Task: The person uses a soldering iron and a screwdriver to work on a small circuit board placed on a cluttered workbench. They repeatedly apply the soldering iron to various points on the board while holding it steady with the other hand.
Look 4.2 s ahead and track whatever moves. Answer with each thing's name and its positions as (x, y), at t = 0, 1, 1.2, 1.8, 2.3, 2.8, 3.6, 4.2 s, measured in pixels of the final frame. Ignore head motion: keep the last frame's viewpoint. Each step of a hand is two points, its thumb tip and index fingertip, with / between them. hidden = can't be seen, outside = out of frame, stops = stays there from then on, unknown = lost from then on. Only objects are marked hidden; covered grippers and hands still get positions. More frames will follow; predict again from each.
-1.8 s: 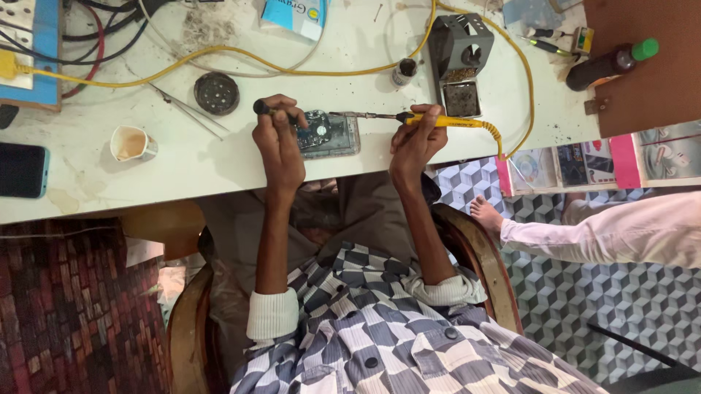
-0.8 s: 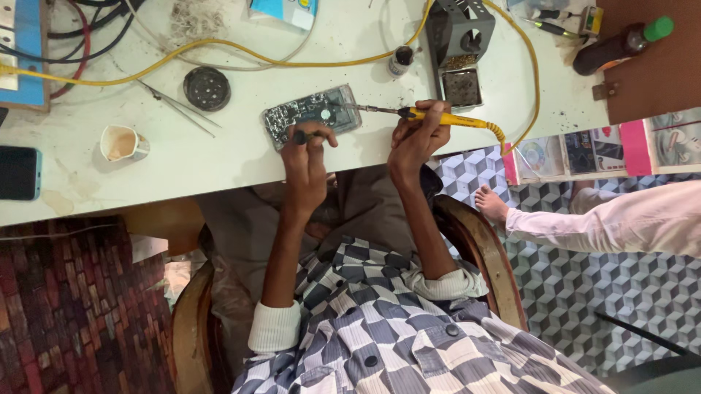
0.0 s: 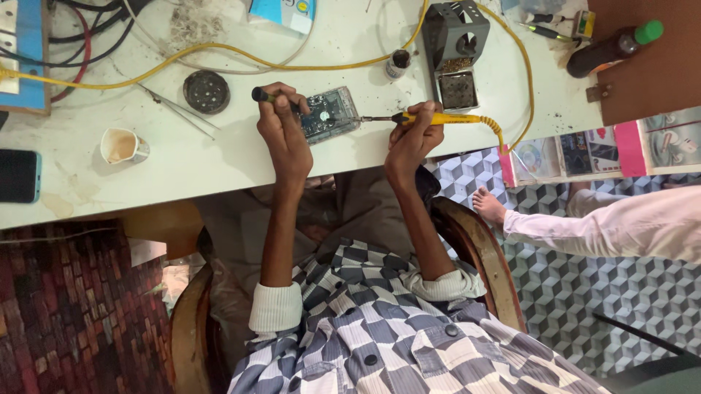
yellow soldering iron: (416, 118) (415, 112) (415, 113) (414, 110) (409, 116) (404, 117) (362, 63) (406, 76)
black and green screwdriver: (274, 100) (279, 100) (284, 104) (288, 106) (284, 105) (282, 100) stops
right hand: (433, 104)/(413, 114) (427, 96)/(410, 107) (422, 96)/(408, 109) (417, 94)/(404, 109) (415, 98)/(404, 107) (405, 99)/(402, 111) (342, 54)/(354, 63) (409, 56)/(411, 78)

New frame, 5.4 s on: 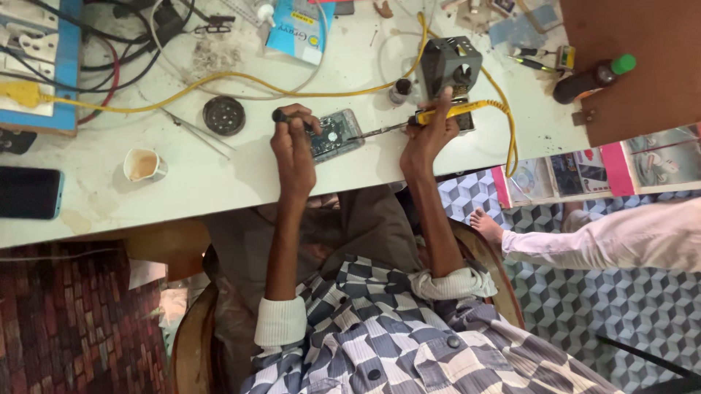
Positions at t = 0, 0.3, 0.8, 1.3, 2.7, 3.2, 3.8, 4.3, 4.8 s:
yellow soldering iron: (428, 116) (427, 124) (422, 130) (424, 130) (414, 111) (404, 125) (400, 132) (400, 122) (394, 129)
black and green screwdriver: (292, 120) (294, 118) (289, 117) (261, 137) (262, 142) (271, 136) (424, 190) (418, 185) (426, 202)
left hand: (294, 118)/(307, 114) (298, 119)/(307, 115) (296, 116)/(306, 115) (257, 130)/(272, 123) (264, 139)/(275, 134) (277, 130)/(288, 131) (425, 182)/(447, 165) (438, 161)/(447, 147) (398, 122)/(426, 88)
right hand: (449, 95)/(427, 113) (459, 110)/(425, 107) (452, 118)/(419, 110) (459, 117)/(419, 97) (416, 117)/(415, 103) (390, 130)/(398, 113) (384, 149)/(395, 128) (383, 143)/(411, 117) (393, 142)/(439, 113)

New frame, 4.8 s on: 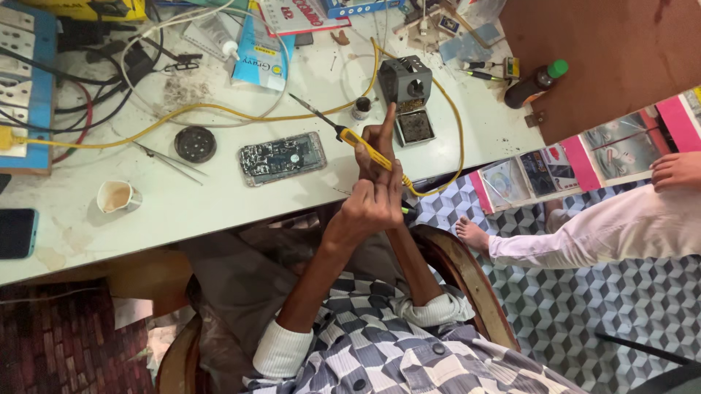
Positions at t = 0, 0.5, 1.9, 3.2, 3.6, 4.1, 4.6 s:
yellow soldering iron: (353, 139) (367, 132) (411, 110) (390, 126) (380, 133) stops
black and green screwdriver: (383, 204) (385, 210) (239, 146) (242, 149) (235, 146) stops
left hand: (347, 130)/(371, 97) (392, 168)/(399, 158) (242, 139)/(250, 130) (246, 144)/(257, 140) (238, 143)/(251, 140) (244, 140)/(254, 139) (244, 142)/(251, 142)
right hand: (352, 151)/(393, 121) (363, 141)/(384, 141) (439, 119)/(417, 107) (399, 118)/(391, 124) (385, 124)/(377, 126) stops

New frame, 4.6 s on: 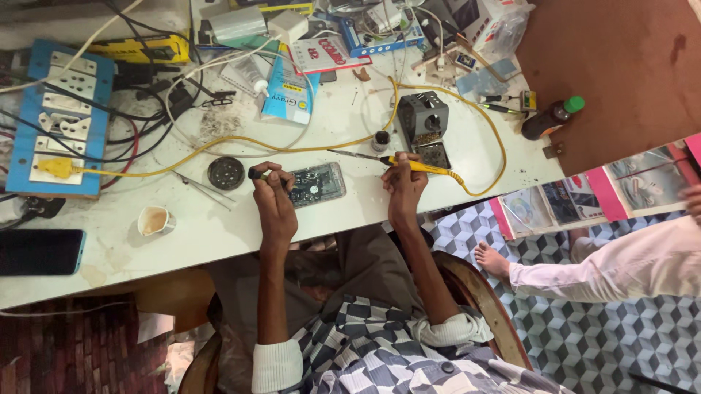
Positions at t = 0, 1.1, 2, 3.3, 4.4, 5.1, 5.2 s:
yellow soldering iron: (401, 163) (398, 167) (401, 165) (389, 175) stops
black and green screwdriver: (267, 176) (269, 180) (270, 179) (271, 185) (258, 187) stops
left hand: (274, 173)/(280, 172) (271, 174)/(267, 157) (279, 178)/(260, 161) (281, 179)/(263, 165) (267, 179)/(253, 167) stops
right hand: (403, 155)/(396, 159) (404, 157)/(395, 163) (406, 159)/(397, 163) (390, 163)/(383, 171) stops

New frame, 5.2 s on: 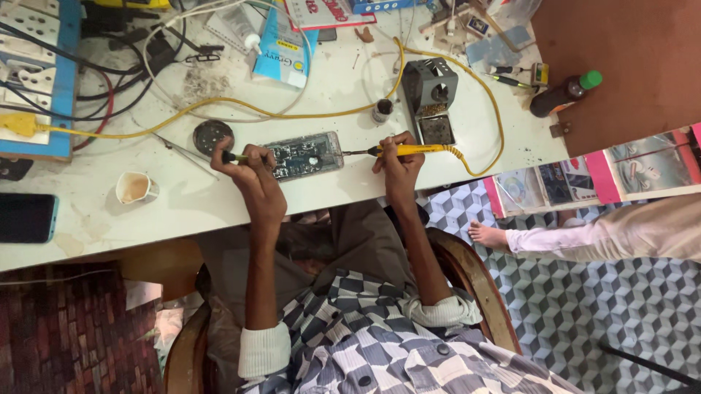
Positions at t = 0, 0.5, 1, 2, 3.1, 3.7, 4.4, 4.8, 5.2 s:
black and green screwdriver: (243, 160) (277, 134) (271, 130) (273, 142) stops
left hand: (252, 152)/(237, 140) (284, 127)/(274, 108) (285, 128)/(271, 112) (287, 137)/(272, 124) stops

